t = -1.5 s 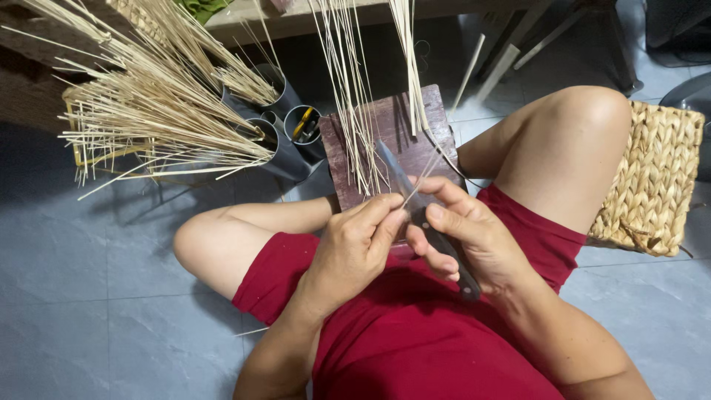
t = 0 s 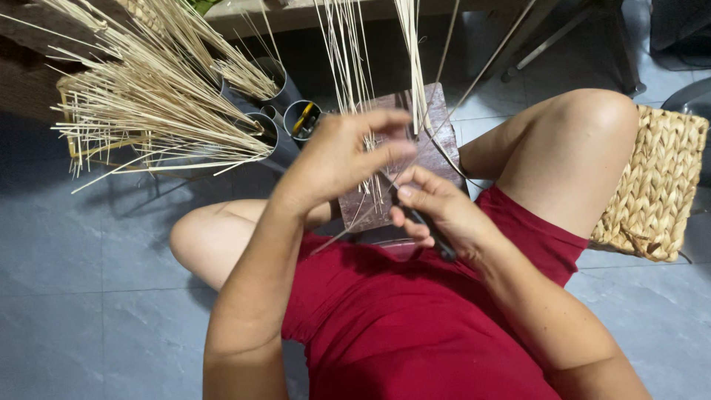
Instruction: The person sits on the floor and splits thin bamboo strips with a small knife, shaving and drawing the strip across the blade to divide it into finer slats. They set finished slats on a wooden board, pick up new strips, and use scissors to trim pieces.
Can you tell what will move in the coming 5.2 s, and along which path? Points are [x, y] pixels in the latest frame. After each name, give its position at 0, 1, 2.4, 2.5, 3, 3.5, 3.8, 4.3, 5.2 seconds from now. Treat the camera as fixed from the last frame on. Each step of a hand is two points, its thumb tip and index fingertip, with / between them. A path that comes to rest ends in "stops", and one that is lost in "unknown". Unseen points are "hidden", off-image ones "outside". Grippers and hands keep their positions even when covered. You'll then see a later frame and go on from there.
small dark-handled knife: [414, 212] [415, 251] [466, 144] [464, 144] [443, 153] [460, 135] [461, 158] [430, 193] [485, 167]
thin bamboo strip: [417, 164] [313, 51] hidden hidden hidden hidden hidden hidden hidden
long flat bamboo strip: [419, 78] [419, 78] [419, 78] [419, 78] [406, 52] [451, 33] [445, 42] [380, 50] [296, 189]
left hand: [411, 143]/[408, 109] [302, 17]/[311, 19] [412, 90]/[410, 84] [419, 90]/[419, 80] [410, 138]/[413, 133] [389, 165]/[392, 158] [412, 155]/[416, 138] [405, 137]/[410, 120] [248, 234]/[264, 235]
right hand: [402, 190]/[394, 187] [386, 221]/[385, 220] [469, 131]/[462, 123] [465, 137]/[459, 128] [434, 165]/[449, 154] [447, 136]/[456, 139] [444, 161]/[449, 158] [409, 202]/[413, 199] [453, 182]/[456, 175]

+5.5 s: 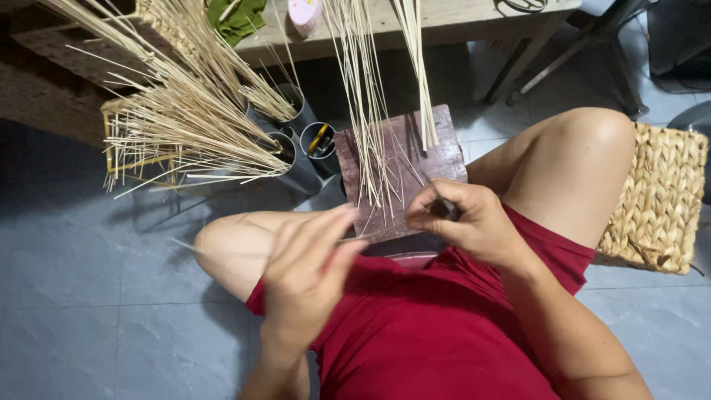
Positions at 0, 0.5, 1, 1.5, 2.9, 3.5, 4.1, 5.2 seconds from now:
small dark-handled knife: [441, 203] [470, 220] [449, 239] [447, 243] [449, 245] [444, 240] [439, 235] [435, 212]
long flat bamboo strip: [333, 241] [301, 260] [301, 264] [302, 261] [300, 257] [307, 269] [313, 255] [454, 155]
left hand: [350, 247]/[342, 222] [416, 218]/[418, 196] [421, 227]/[415, 194] [422, 225]/[415, 199] [404, 214]/[422, 191] [423, 209]/[418, 193] [418, 204]/[415, 193] [449, 153]/[443, 110]
right hand: [418, 223]/[415, 214] [489, 205]/[440, 168] [469, 233]/[436, 189] [465, 235]/[434, 192] [462, 234]/[440, 195] [460, 223]/[436, 191] [453, 215]/[430, 190] [434, 188]/[420, 180]

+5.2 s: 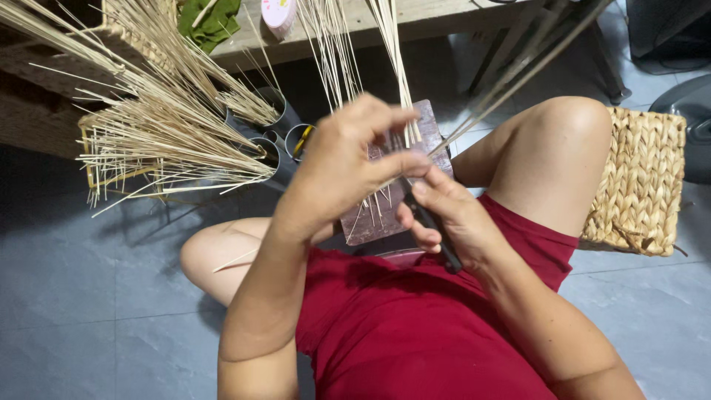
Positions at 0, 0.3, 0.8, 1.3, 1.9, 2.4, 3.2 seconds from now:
small dark-handled knife: [420, 209] [429, 210] [398, 237] [421, 219] [427, 241] [419, 210] [454, 181]
long flat bamboo strip: [437, 150] [447, 118] [382, 103] [413, 112] [347, 112] [362, 116] [431, 88]
left hand: [425, 151]/[418, 108] [427, 149]/[426, 144] [393, 57]/[389, 62] [403, 165]/[402, 155] [343, 86]/[345, 98] [376, 128]/[378, 130] [359, 124]/[359, 116]
right hand: [417, 185]/[403, 178] [430, 181]/[414, 166] [385, 212]/[376, 209] [411, 192]/[404, 188] [410, 209]/[401, 208] [401, 209]/[401, 210] [432, 190]/[432, 191]

